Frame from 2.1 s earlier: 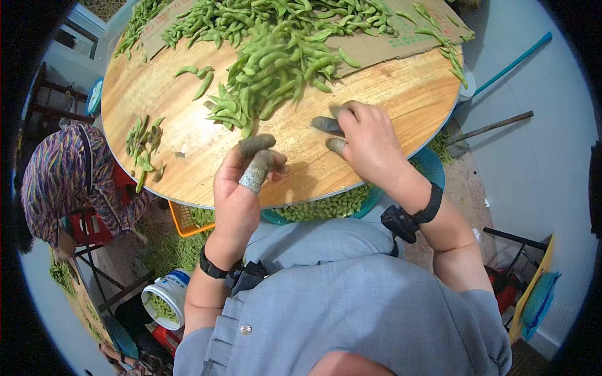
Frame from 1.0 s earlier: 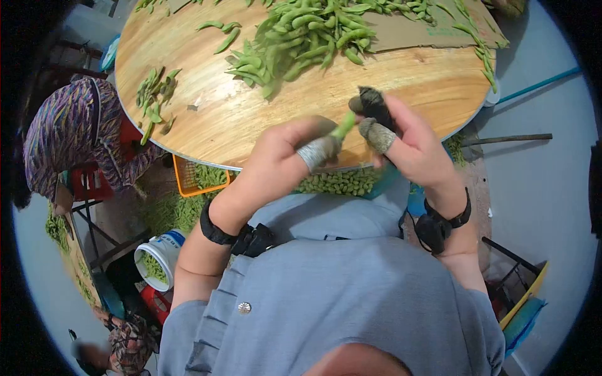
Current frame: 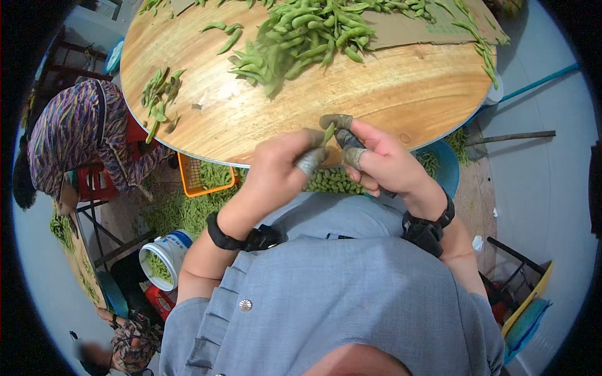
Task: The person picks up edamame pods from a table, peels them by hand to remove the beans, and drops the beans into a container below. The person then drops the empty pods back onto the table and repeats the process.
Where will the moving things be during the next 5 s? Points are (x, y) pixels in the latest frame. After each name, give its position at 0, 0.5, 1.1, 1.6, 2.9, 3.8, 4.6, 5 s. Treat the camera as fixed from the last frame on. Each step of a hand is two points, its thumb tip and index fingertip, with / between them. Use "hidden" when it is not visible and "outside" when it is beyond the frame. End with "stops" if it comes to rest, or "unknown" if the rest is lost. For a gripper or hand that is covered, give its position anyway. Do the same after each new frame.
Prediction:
small black-wrapped knife: (348, 141) (346, 149) (359, 142) (359, 140) (333, 47) (349, 132) (342, 146) (343, 153)
green edamame pod: (328, 134) (328, 142) (338, 156) (333, 157) hidden hidden hidden hidden
green edamame pod: hidden hidden hidden hidden hidden (327, 119) (324, 140) (326, 142)
left hand: (319, 153)/(321, 140) (311, 151)/(314, 139) (324, 177)/(334, 161) (324, 161)/(329, 167) (226, 217)/(216, 213) (322, 138)/(326, 140) (318, 155)/(315, 145) (314, 160)/(319, 147)
right hand: (352, 155)/(329, 124) (352, 167)/(326, 132) (349, 159)/(351, 144) (343, 155)/(339, 147) (330, 56)/(333, 45) (355, 153)/(333, 127) (349, 161)/(322, 139) (348, 164)/(324, 143)

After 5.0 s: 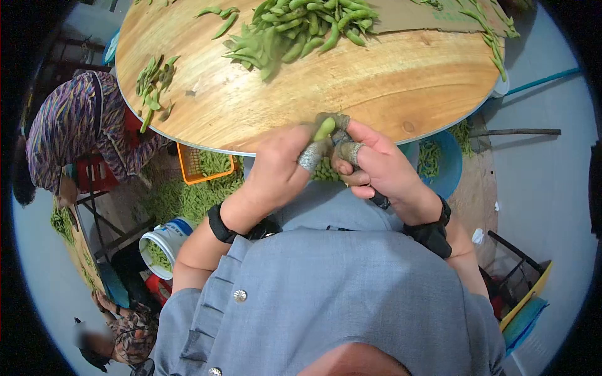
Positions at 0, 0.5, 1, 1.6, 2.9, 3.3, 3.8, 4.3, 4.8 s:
small black-wrapped knife: (342, 141) (359, 135) (359, 154) (353, 172) (349, 118) (343, 129) (346, 127) (367, 129) (361, 142)
green edamame pod: (325, 129) (332, 145) (310, 139) (300, 190) hidden hidden hidden hidden hidden
green edamame pod: (331, 39) (331, 39) (331, 39) (331, 39) (323, 107) (327, 121) (324, 117) (334, 137) (330, 137)
left hand: (311, 148)/(317, 134) (322, 155)/(321, 164) (296, 159)/(305, 160) (281, 199)/(274, 202) (319, 126)/(329, 120) (312, 138)/(318, 131) (310, 133)/(310, 125) (325, 155)/(332, 149) (310, 157)/(327, 128)
right hand: (348, 153)/(322, 130) (345, 149)/(343, 139) (352, 168)/(355, 157) (341, 189)/(335, 171) (355, 136)/(330, 108) (350, 137)/(322, 115) (350, 140)/(325, 121) (358, 135)/(348, 122) (352, 154)/(357, 140)

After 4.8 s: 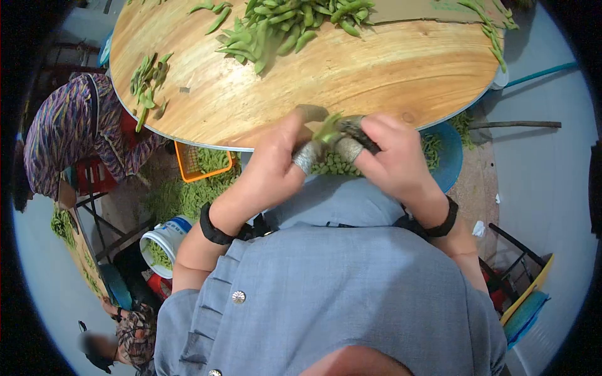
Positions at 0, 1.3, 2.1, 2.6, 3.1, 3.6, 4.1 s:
small black-wrapped knife: (359, 134) (348, 103) (339, 118) (344, 130) (354, 131) (360, 132) (355, 138)
green edamame pod: (305, 40) (324, 109) (319, 116) (323, 125) (326, 123) (332, 148) (326, 130)
left hand: (306, 151)/(324, 121) (304, 108)/(320, 118) (311, 137)/(313, 122) (310, 139)/(312, 122) (314, 124)/(327, 122) (320, 166)/(331, 164) (315, 142)/(320, 138)
right hand: (351, 146)/(355, 132) (339, 111)/(339, 94) (348, 136)/(319, 113) (347, 148)/(324, 136) (355, 150)/(333, 118) (347, 152)/(345, 139) (349, 149)/(357, 141)

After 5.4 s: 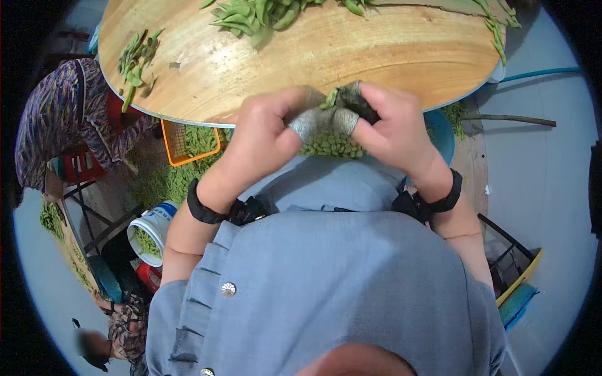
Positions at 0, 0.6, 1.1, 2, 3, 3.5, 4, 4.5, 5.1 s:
small black-wrapped knife: (357, 102) (370, 116) (371, 6) (352, 74) (358, 103) (364, 105) (370, 80) (367, 95) (355, 104)
green edamame pod: (330, 99) (253, 165) hidden hidden hidden hidden hidden hidden hidden
green edamame pod: (354, 7) (354, 7) (345, 9) (322, 66) (333, 97) (321, 83) (332, 105) (308, 79) (330, 111)
left hand: (306, 119)/(318, 107) (238, 170)/(242, 158) (282, 127)/(287, 113) (309, 92)/(315, 72) (312, 90)/(331, 102) (305, 101)/(320, 76) (313, 94)/(329, 91) (287, 102)/(297, 90) (311, 136)/(311, 129)
right hand: (344, 120)/(350, 103) (362, 135)/(354, 124) (359, 16)/(363, 4) (353, 91)/(326, 61) (359, 117)/(333, 92) (357, 111)/(355, 91) (353, 90)/(339, 90) (357, 112)/(353, 93) (339, 119)/(338, 120)

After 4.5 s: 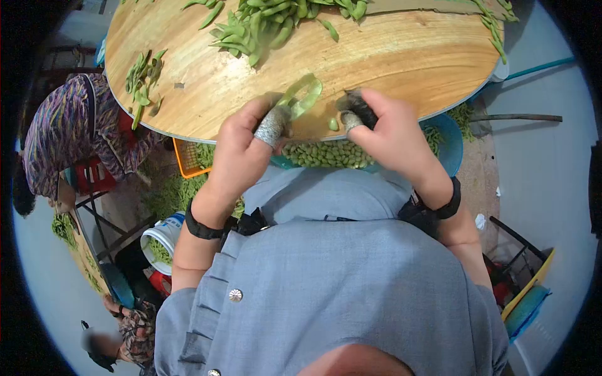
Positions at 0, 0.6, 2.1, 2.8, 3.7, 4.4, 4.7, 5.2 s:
small black-wrapped knife: (360, 108) (345, 120) (343, 102) (334, 108) (369, 105) (367, 127) (361, 106) (373, 96)
green edamame pod: (302, 96) (322, 127) hidden hidden hidden hidden hidden hidden
green edamame pod: (330, 29) (330, 29) (324, 95) (315, 101) (329, 109) (312, 115) (330, 123) (325, 116)
left hand: (282, 121)/(292, 108) (305, 153)/(305, 146) (310, 113)/(320, 105) (302, 114)/(315, 113) (320, 122)/(330, 117) (304, 134)/(314, 130) (322, 137)/(332, 128) (308, 128)/(314, 127)
right hand: (352, 126)/(347, 107) (330, 135)/(331, 135) (351, 122)/(322, 93) (343, 118)/(314, 97) (354, 108)/(342, 76) (356, 136)/(350, 121) (345, 119)/(350, 112) (352, 100)/(356, 86)

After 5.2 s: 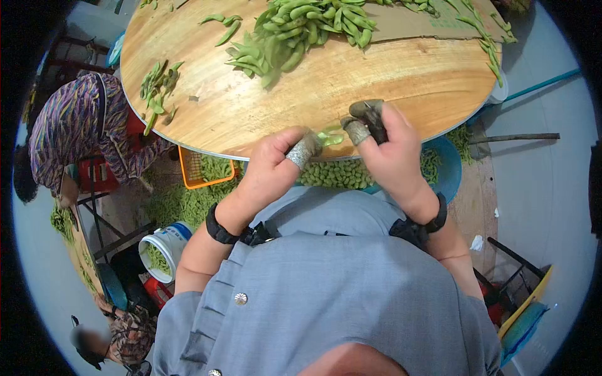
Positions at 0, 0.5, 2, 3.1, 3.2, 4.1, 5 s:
small black-wrapped knife: (373, 122) (359, 149) (351, 127) (348, 132) (349, 137) (361, 154) (367, 142)
green edamame pod: (329, 138) (331, 159) hidden hidden hidden hidden hidden
green edamame pod: hidden hidden (326, 119) (331, 124) (332, 128) (324, 142) (338, 153)
left hand: (314, 149)/(319, 149) (317, 174)/(319, 165) (319, 138)/(331, 135) (316, 141)/(318, 129) (317, 140)/(318, 131) (312, 149)/(320, 140) (331, 159)/(325, 155)
right hand: (354, 125)/(359, 113) (346, 158)/(347, 151) (353, 146)/(328, 116) (349, 143)/(326, 124) (350, 148)/(328, 126) (353, 161)/(355, 148) (353, 157)/(343, 148)

